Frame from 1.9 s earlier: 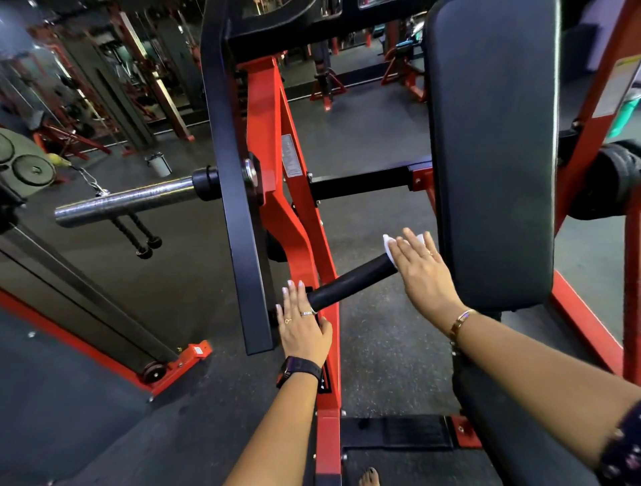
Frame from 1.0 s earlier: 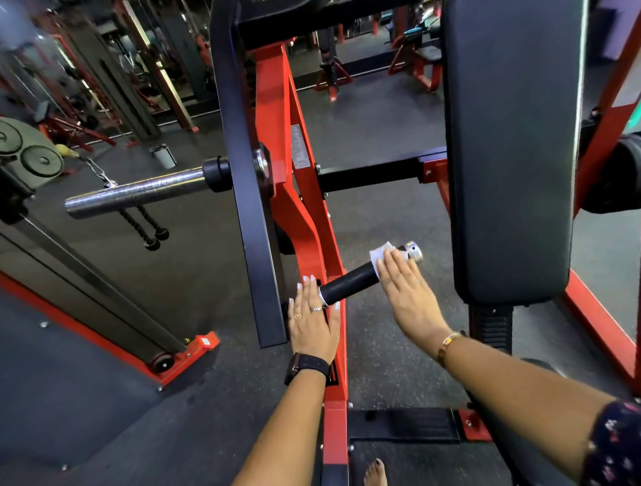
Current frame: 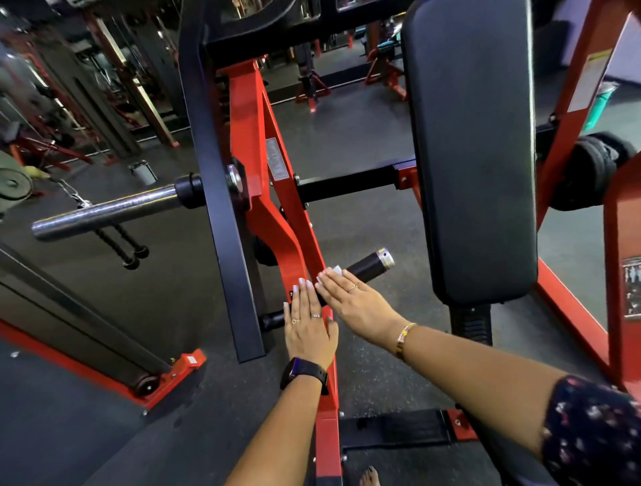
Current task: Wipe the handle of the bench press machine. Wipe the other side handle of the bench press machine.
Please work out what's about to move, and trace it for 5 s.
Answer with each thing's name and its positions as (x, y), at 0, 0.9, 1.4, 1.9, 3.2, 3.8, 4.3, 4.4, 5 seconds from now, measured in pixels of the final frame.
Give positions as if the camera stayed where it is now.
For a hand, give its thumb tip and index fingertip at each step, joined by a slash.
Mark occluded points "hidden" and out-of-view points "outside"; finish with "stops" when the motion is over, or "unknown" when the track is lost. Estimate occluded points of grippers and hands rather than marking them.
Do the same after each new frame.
white wiping cloth: (335, 272) (392, 249) (371, 254) (390, 252) (632, 242) outside outside outside outside
left hand: (324, 319)/(303, 280) (364, 292)/(345, 252) (371, 307)/(349, 250) (375, 308)/(352, 251) (607, 229)/(601, 239) outside outside outside outside
right hand: (339, 299)/(322, 282) (426, 270)/(404, 236) (376, 266)/(374, 261) (372, 268)/(382, 266) (630, 256)/(632, 233) outside outside outside outside

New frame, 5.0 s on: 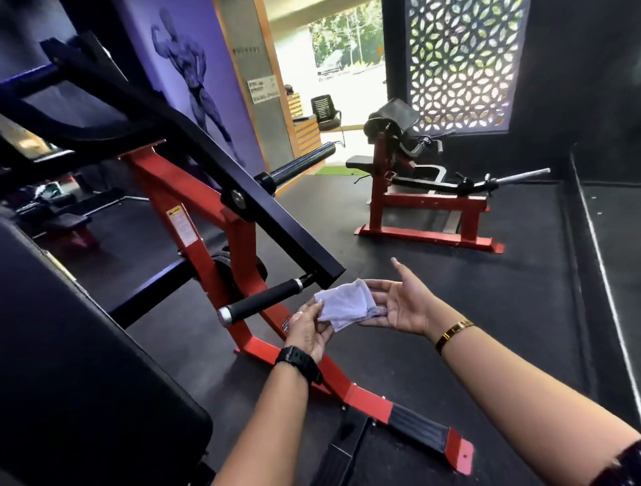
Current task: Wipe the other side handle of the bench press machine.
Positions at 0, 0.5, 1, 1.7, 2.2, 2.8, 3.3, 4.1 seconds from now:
white wiping cloth: (346, 305) (310, 280) (258, 259) (225, 319) (223, 310) (273, 285) (248, 293) (260, 296)
left hand: (325, 304)/(326, 300) (282, 262)/(296, 262) (196, 289)/(210, 281) (179, 303)/(209, 299) (187, 291)/(213, 286) (239, 318)/(221, 286) (232, 328)/(220, 283) (237, 318)/(216, 280)
right hand: (389, 260)/(358, 288) (312, 275)/(305, 276) (260, 260)/(251, 259) (224, 326)/(220, 322) (248, 318)/(225, 316) (288, 293)/(278, 287) (274, 301)/(254, 291) (282, 311)/(261, 298)

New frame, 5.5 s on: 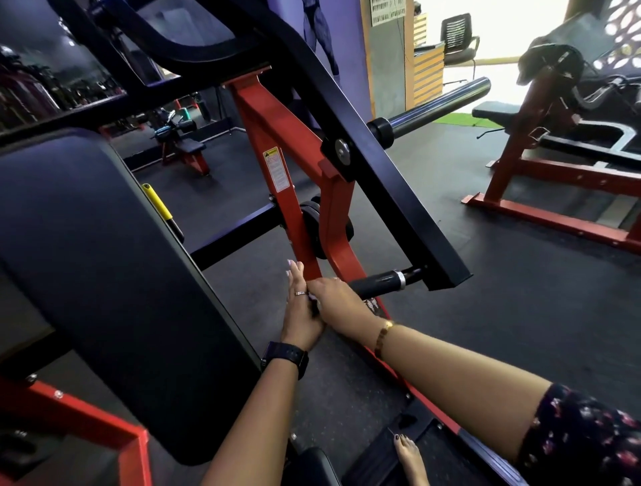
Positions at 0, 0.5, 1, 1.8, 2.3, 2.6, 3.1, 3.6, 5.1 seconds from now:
white wiping cloth: hidden (368, 272) (346, 294) (396, 304) (366, 315) (346, 323) (408, 273) hidden (358, 269)
left hand: (326, 302)/(293, 261) (324, 307)/(297, 260) (327, 306)/(303, 256) (338, 301)/(342, 253) (342, 307)/(342, 255) (336, 299)/(339, 253) (340, 303)/(338, 251) (305, 260)/(293, 239) (290, 276)/(288, 263)
right hand: (314, 294)/(309, 293) (386, 306)/(374, 269) (373, 312)/(352, 293) (396, 331)/(401, 304) (338, 315)/(329, 299) (347, 319)/(335, 299) (411, 300)/(417, 260) (315, 306)/(302, 284) (394, 299)/(365, 268)

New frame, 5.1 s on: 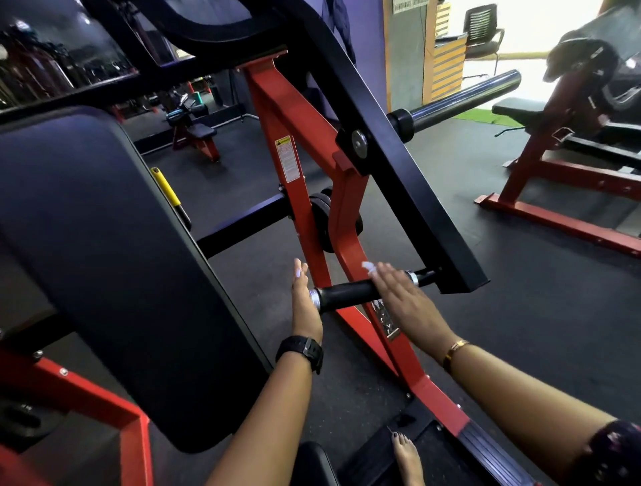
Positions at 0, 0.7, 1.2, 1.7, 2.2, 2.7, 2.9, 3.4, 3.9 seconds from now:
white wiping cloth: (370, 268) (350, 295) (333, 285) (383, 271) (376, 270) (370, 269) (367, 269) (382, 269) (397, 270)
left hand: (299, 272)/(297, 257) (309, 269)/(305, 253) (309, 272)/(308, 256) (333, 285)/(325, 254) (337, 304)/(298, 253) (358, 298)/(314, 251) (364, 312)/(319, 252) (342, 314)/(312, 255) (355, 314)/(311, 255)
right hand: (406, 301)/(377, 267) (380, 318)/(355, 292) (352, 327)/(337, 290) (395, 265)/(382, 269) (315, 271)/(314, 283) (335, 304)/(323, 283) (394, 295)/(373, 270) (340, 313)/(330, 287) (416, 310)/(401, 270)

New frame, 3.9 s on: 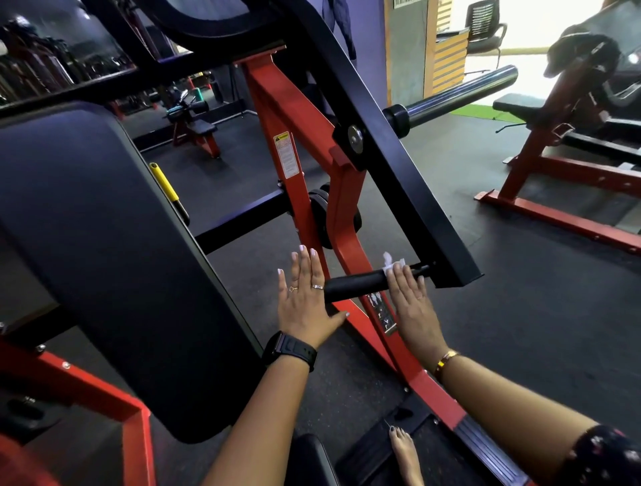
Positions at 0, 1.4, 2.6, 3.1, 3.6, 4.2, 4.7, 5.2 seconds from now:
white wiping cloth: (392, 265) (368, 270) (307, 306) (378, 256) (338, 271) (344, 277) (390, 269) (342, 278)
left hand: (349, 307)/(305, 249) (338, 303)/(304, 250) (284, 249)/(300, 240) (337, 286)/(320, 247) (332, 293)/(310, 248) (335, 293)/(307, 251) (337, 291)/(304, 252) (307, 273)/(308, 246)
right hand: (410, 304)/(396, 265) (386, 278)/(370, 266) (307, 305)/(296, 291) (410, 283)/(387, 252) (339, 302)/(330, 271) (356, 311)/(344, 277) (412, 299)/(400, 267) (363, 286)/(338, 274)

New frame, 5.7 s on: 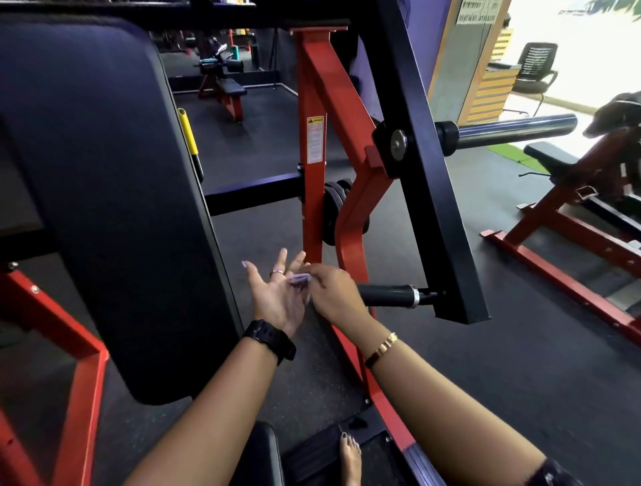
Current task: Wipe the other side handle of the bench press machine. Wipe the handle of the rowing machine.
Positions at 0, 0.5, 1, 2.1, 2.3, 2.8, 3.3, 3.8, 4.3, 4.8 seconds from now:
white wiping cloth: (299, 280) (319, 280) (338, 280) (358, 278) (386, 282) (361, 293) (425, 339) outside outside outside
left hand: (248, 256)/(289, 247) (249, 257)/(283, 257) (327, 290)/(312, 249) (331, 296)/(338, 245) (339, 302)/(341, 247) (336, 290)/(331, 247) (406, 297)/(410, 280) outside/(634, 394) outside outside
right hand: (313, 280)/(300, 276) (293, 298)/(296, 292) (336, 283)/(336, 277) (350, 309)/(343, 279) (394, 319)/(385, 285) (344, 325)/(361, 286) (428, 346)/(428, 321) outside outside outside

